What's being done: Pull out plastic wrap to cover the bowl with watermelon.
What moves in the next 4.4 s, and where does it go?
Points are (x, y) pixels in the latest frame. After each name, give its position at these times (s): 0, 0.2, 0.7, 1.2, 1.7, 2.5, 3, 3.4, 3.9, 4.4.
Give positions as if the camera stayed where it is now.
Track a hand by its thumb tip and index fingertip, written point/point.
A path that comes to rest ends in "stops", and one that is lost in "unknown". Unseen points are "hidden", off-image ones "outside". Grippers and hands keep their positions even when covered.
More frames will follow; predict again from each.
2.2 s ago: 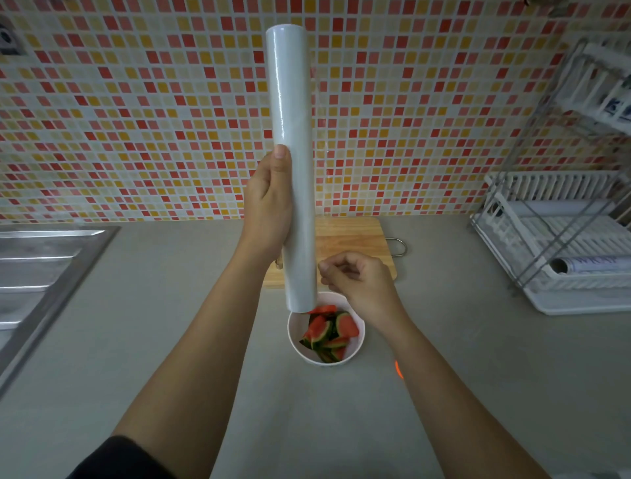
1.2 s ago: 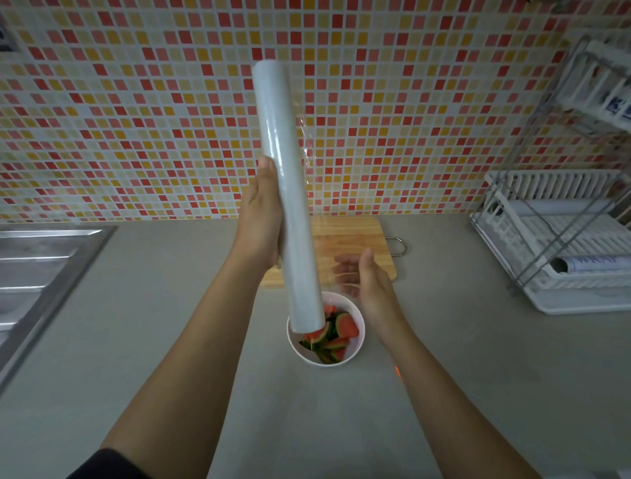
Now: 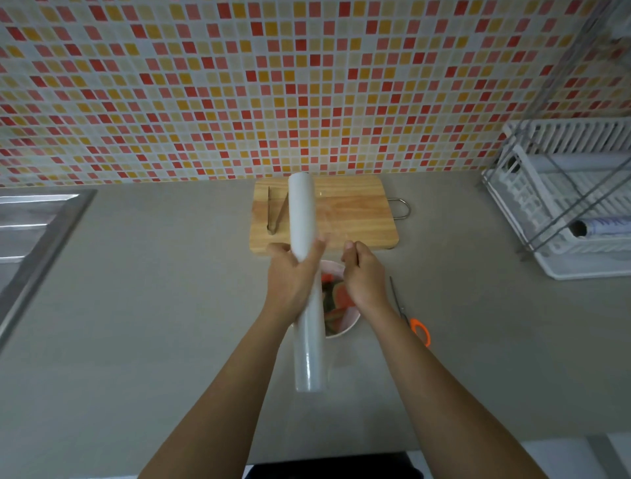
plastic wrap roll: (307, 279) (309, 280) (313, 244) (314, 227) (317, 228) (320, 291) (299, 299) (282, 295) (268, 301) (254, 298)
left hand: (322, 237)/(299, 249) (322, 245)/(304, 254) (332, 219)/(309, 215) (334, 203)/(310, 200) (333, 197)/(323, 216) (340, 256)/(312, 264) (302, 255)/(284, 263) (292, 262)/(282, 270) (257, 265)/(266, 273) (262, 279)/(247, 264)
right hand: (350, 243)/(343, 260) (358, 245)/(350, 260) (363, 242)/(324, 270) (360, 261)/(348, 277) (361, 216)/(330, 235) (372, 274)/(360, 287) (371, 278)/(358, 286) (370, 276)/(357, 285) (373, 274)/(360, 282) (370, 274)/(355, 285)

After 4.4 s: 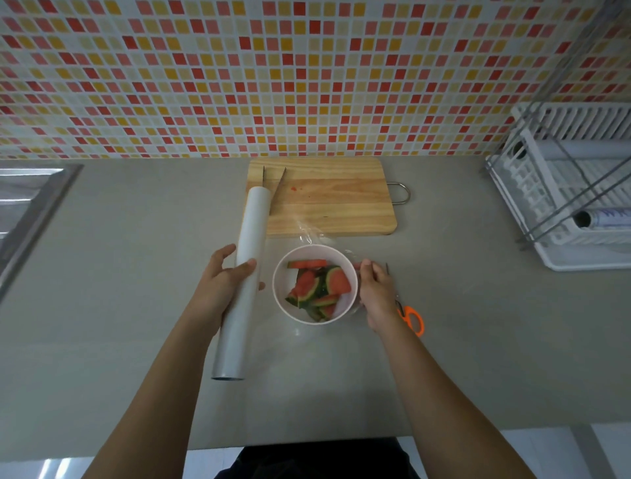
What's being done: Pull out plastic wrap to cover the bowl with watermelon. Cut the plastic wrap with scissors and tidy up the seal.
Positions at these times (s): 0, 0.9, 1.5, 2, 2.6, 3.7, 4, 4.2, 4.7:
plastic wrap roll: (245, 281) (259, 289) (257, 289) (259, 291) (264, 277) (263, 271) (261, 261) stops
white bowl of watermelon: (315, 284) (315, 284) (315, 284) (314, 284) (329, 274) (331, 272) (329, 262) stops
left hand: (254, 262)/(238, 247) (264, 273)/(245, 256) (264, 273)/(250, 256) (266, 275)/(253, 258) (275, 267)/(256, 272) (274, 309)/(260, 292) (265, 299)/(266, 310) (260, 299)/(261, 321) (263, 298)/(262, 314)
right hand: (365, 260)/(350, 270) (369, 265)/(364, 274) (361, 258)/(340, 250) (359, 257)/(338, 269) (374, 250)/(357, 262) (375, 246)/(363, 257) (374, 239)/(360, 250) (375, 240)/(361, 252) (390, 280)/(394, 275)

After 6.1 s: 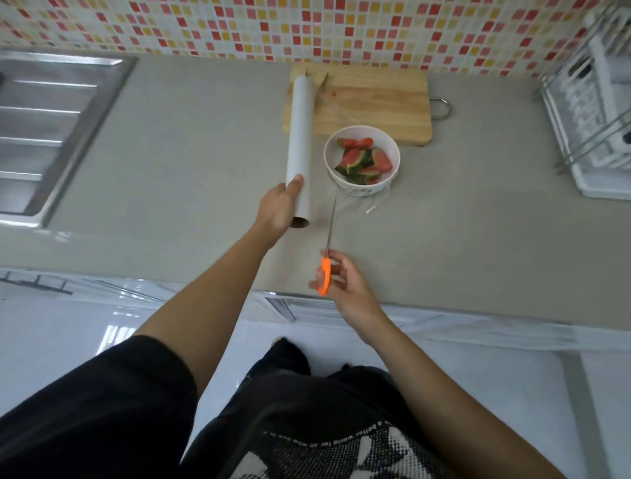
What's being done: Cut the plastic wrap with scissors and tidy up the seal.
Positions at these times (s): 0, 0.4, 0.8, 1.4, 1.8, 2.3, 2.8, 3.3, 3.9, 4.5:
plastic wrap roll: (300, 149) (297, 146) (296, 149) (293, 145) (297, 147) (295, 154) (278, 156) (275, 155) (277, 154) (267, 154)
orange-handled scissors: (327, 256) (313, 264) (307, 237) (305, 205) (304, 181) (301, 164) (290, 149) (290, 150) (295, 151) (289, 134)
left hand: (298, 174)/(301, 192) (296, 174)/(301, 194) (296, 176)/(301, 199) (294, 177)/(294, 201) (294, 181)/(297, 200) (286, 188)/(291, 204) (264, 189)/(267, 209) (264, 198)/(269, 173) (272, 143)/(267, 159) (263, 146)/(270, 143)
right hand: (319, 278)/(317, 257) (300, 278)/(307, 278) (300, 245)/(302, 254) (301, 214)/(305, 223) (302, 191)/(305, 202) (299, 172)/(301, 186) (287, 152)/(290, 171) (288, 157)/(290, 167) (293, 155)/(293, 170) (284, 132)/(285, 157)

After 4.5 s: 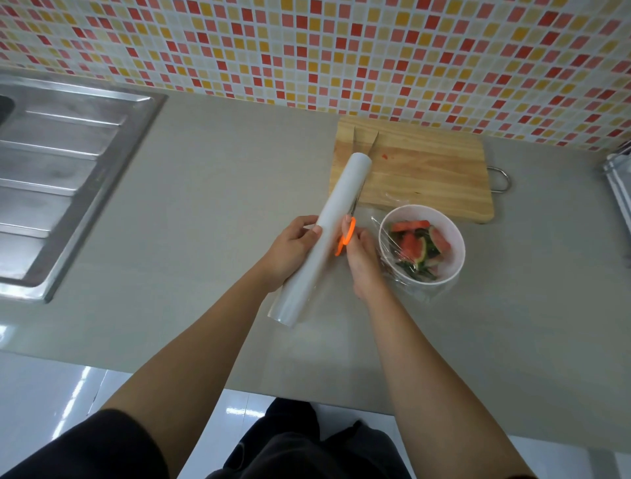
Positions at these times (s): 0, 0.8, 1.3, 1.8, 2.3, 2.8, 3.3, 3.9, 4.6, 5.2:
plastic wrap roll: (322, 238) (311, 233) (293, 235) (260, 238) (256, 261) stops
white bowl of watermelon: (422, 245) (422, 245) (422, 245) (422, 245) (422, 245) (422, 245) (422, 245) (407, 263) (411, 256) (411, 256)
orange-handled scissors: (352, 220) (353, 205) (349, 192) (312, 221) (305, 262) (301, 273) stops
left hand: (317, 226)/(323, 222) (306, 219)/(311, 215) (287, 220)/(296, 216) (258, 224)/(266, 221) (253, 251)/(251, 244) (251, 250)/(236, 239) (364, 237)/(371, 252) (369, 220)/(379, 250) (365, 201)/(357, 236) (379, 208)/(371, 231)
right hand: (343, 214)/(339, 236) (346, 196)/(340, 223) (341, 181)/(332, 206) (306, 219)/(309, 229) (299, 265)/(311, 268) (302, 262)/(312, 258) (466, 213)/(452, 222) (462, 224)/(427, 255) (444, 204)/(441, 240) (458, 194)/(431, 216)

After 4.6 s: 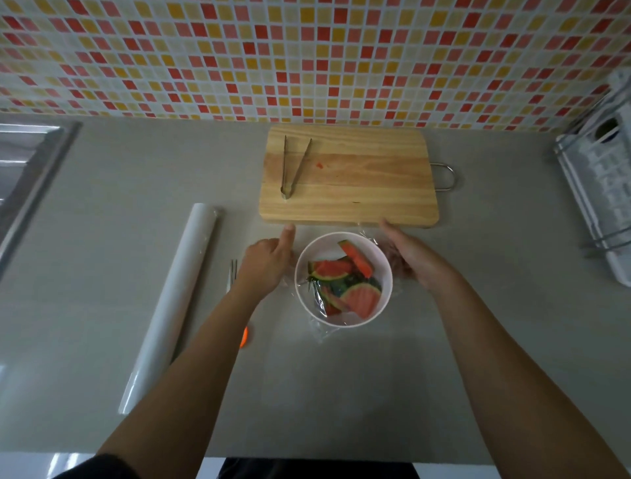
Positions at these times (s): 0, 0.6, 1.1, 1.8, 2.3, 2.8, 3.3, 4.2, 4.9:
left hand: (289, 224)/(290, 261) (304, 230)/(300, 255) (300, 233)/(294, 249) (298, 233)/(296, 250) (298, 240)/(304, 253) (303, 259)/(319, 247) (300, 260)/(316, 245) stops
right hand: (377, 216)/(377, 257) (392, 204)/(368, 228) (384, 215)/(373, 230) (385, 212)/(366, 223) (375, 231)/(363, 239) (395, 256)/(377, 228) (439, 248)/(441, 235) (401, 225)/(360, 256) (385, 213)/(348, 236)

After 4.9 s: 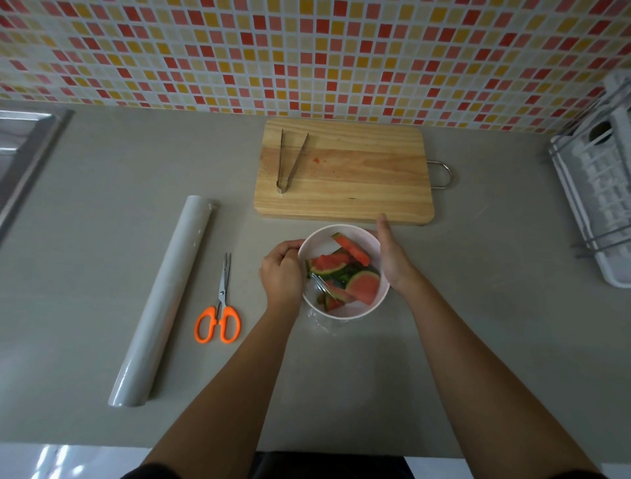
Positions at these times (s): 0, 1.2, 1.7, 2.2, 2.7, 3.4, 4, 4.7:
white bowl of watermelon: (344, 272) (342, 278) (342, 279) (342, 279) (350, 288) (347, 304) stops
left hand: (291, 258)/(311, 245) (304, 254)/(316, 251) (301, 254)/(303, 269) (271, 234)/(272, 253) (276, 245)/(289, 258) (307, 252)/(313, 282) (308, 245)/(321, 262) (313, 253)/(320, 258)
right hand: (380, 209)/(343, 231) (403, 233)/(369, 236) (414, 247)/(375, 233) (404, 239)/(365, 246) (419, 235)/(372, 251) (353, 242)/(349, 265) (353, 241)/(342, 254) (358, 244)/(352, 250)

